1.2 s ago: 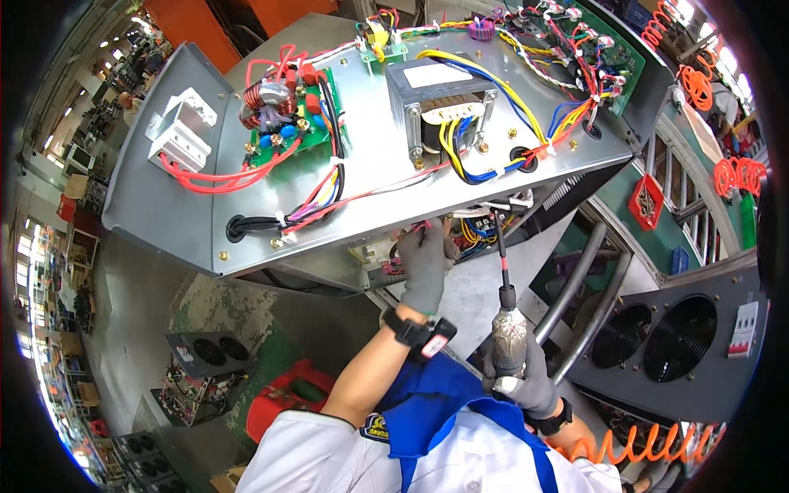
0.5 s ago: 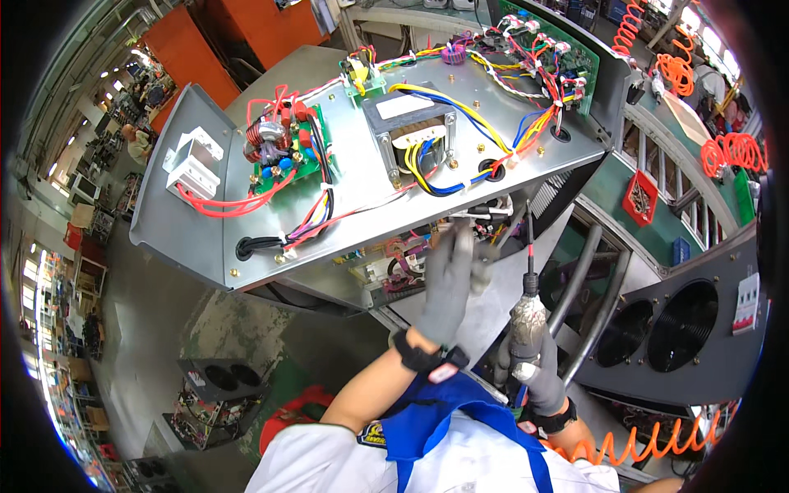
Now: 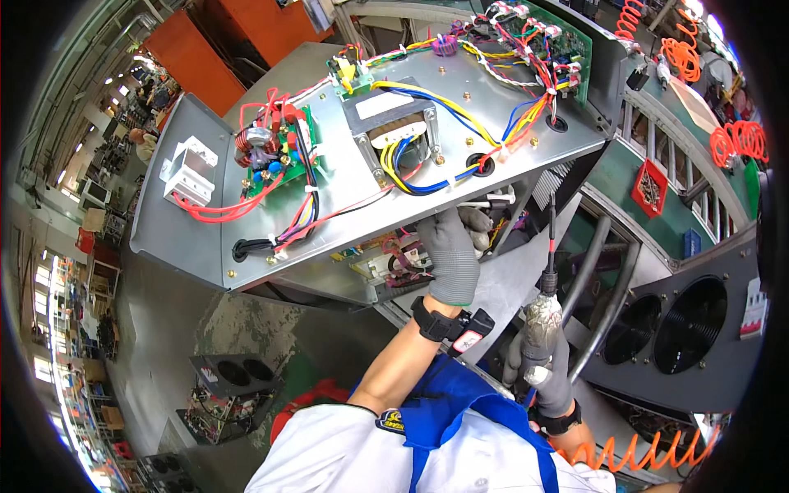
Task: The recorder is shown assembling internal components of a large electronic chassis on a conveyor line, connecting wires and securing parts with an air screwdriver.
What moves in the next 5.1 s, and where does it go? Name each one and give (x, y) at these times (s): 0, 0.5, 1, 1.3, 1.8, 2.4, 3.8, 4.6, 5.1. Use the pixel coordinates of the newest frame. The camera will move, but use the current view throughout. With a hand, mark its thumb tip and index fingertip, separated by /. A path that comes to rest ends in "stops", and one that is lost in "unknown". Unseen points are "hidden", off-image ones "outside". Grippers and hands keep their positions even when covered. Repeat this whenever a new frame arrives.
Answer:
silver air screwdriver with orange coiled hose: (541, 327) (521, 326) (501, 341) (423, 364) (376, 361) (377, 370) (480, 338) (645, 215) (687, 102)
left hand: (442, 192)/(475, 220) (449, 196)/(475, 220) (442, 275)/(466, 273) (411, 327)/(436, 341) (358, 325)/(379, 341) (361, 334)/(386, 354) (425, 301)/(418, 245) (509, 352)/(538, 327) (430, 326)/(436, 313)
right hand: (524, 374)/(531, 312) (501, 380)/(509, 305) (477, 389)/(492, 316) (441, 326)/(446, 313) (446, 201)/(439, 220) (447, 206)/(446, 232) (469, 345)/(470, 337) (615, 233)/(633, 216) (672, 102)/(675, 96)

